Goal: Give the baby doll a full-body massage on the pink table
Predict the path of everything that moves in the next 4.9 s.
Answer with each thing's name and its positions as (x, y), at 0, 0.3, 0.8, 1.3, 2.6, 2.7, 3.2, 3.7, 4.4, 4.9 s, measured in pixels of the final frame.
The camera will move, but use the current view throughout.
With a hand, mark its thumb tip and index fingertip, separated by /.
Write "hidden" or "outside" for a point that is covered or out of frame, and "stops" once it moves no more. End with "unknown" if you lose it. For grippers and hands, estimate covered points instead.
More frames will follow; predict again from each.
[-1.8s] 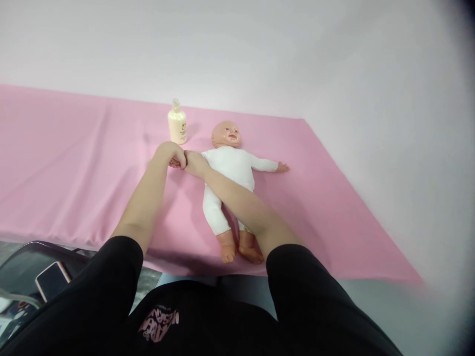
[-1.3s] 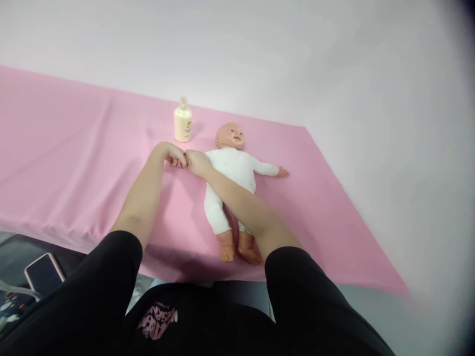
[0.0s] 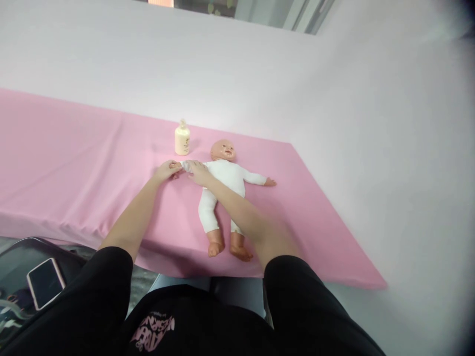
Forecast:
left hand: (184, 168)/(179, 168) (176, 164)/(172, 163) (177, 165)/(175, 156) (209, 181)/(208, 183) (209, 221)/(220, 230) (207, 223)/(223, 231) (208, 219)/(218, 221) (220, 204)/(227, 213) (225, 207)/(235, 217) (226, 203)/(232, 220)
right hand: (189, 175)/(185, 163) (217, 184)/(216, 174) (228, 183)/(224, 173) (232, 184)/(228, 174) (241, 186)/(236, 178) (241, 185)/(236, 178) (239, 185)/(233, 180) (211, 234)/(207, 230) (231, 244)/(221, 233) (226, 256)/(224, 245)

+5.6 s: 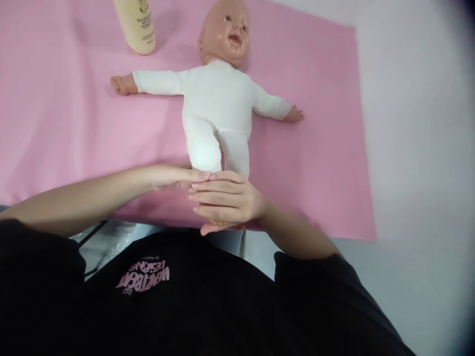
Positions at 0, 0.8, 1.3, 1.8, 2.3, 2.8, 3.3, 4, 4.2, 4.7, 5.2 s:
left hand: (215, 174)/(221, 188) (213, 165)/(212, 191) (214, 163)/(207, 190) unknown
right hand: (199, 232)/(194, 211) (195, 229)/(199, 215) (196, 231)/(200, 217) (199, 236)/(197, 219) (201, 239)/(204, 220) (200, 233)/(205, 210) (197, 221)/(188, 203) (206, 222)/(212, 195) (203, 220)/(214, 196) (224, 204)/(220, 195) (234, 192)/(223, 191)

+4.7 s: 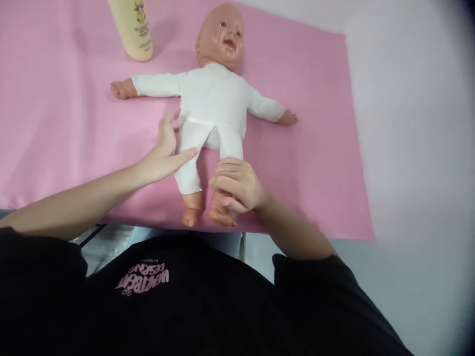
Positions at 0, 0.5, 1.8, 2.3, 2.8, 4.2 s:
left hand: (198, 151)/(194, 122) (205, 210)/(210, 207) (203, 206)/(198, 201) (203, 204)/(195, 201) (204, 203)/(194, 201) (196, 162)/(196, 167)
right hand: (220, 203)/(217, 195) (230, 190)/(220, 191) (200, 204)/(208, 194) (209, 203)/(200, 203) (198, 212)/(201, 208) (197, 208)/(203, 211)

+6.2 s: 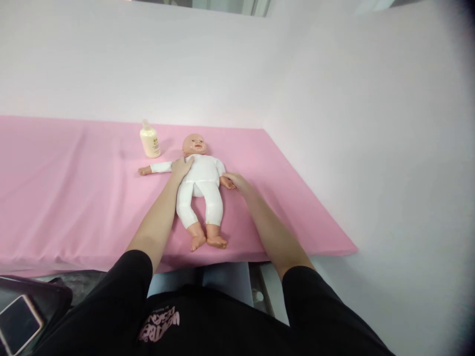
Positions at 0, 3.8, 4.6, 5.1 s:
left hand: (193, 157)/(187, 161) (204, 137)/(205, 160) (156, 128)/(150, 128) (180, 137)/(175, 125)
right hand: (220, 174)/(223, 179) (206, 186)/(200, 174) (212, 189)/(205, 174) (213, 189)/(203, 174)

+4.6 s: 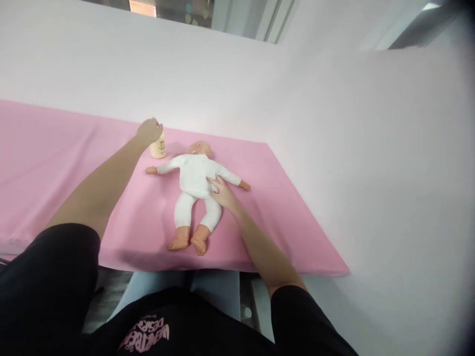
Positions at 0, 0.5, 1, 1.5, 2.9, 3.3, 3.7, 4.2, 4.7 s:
left hand: (164, 129)/(159, 128) (186, 140)/(182, 128) (200, 176)/(204, 169) unknown
right hand: (210, 193)/(206, 178) (211, 194)/(204, 178) (196, 183)/(197, 173) (200, 169)/(200, 160) (202, 169)/(204, 159) (216, 168)/(217, 166) (216, 167)/(216, 166) (196, 172)/(197, 161) (199, 172)/(196, 162)

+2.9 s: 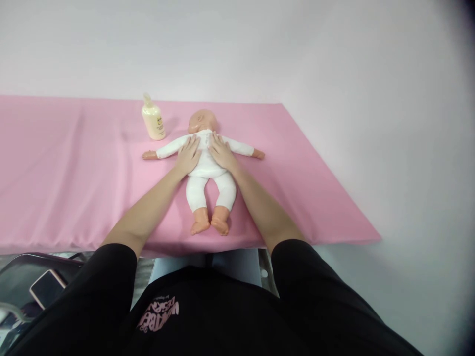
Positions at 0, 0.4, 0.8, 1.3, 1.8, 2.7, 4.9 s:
left hand: (199, 150)/(198, 138) (181, 146)/(179, 141) (181, 144)/(180, 145) (188, 146)/(183, 137) (172, 144)/(170, 147) (204, 154)/(206, 142) (205, 163)/(205, 165)
right hand: (209, 147)/(209, 135) (224, 143)/(225, 141) (225, 143)/(224, 141) (203, 152)/(202, 138) (206, 151)/(201, 139) (207, 152)/(206, 140) unknown

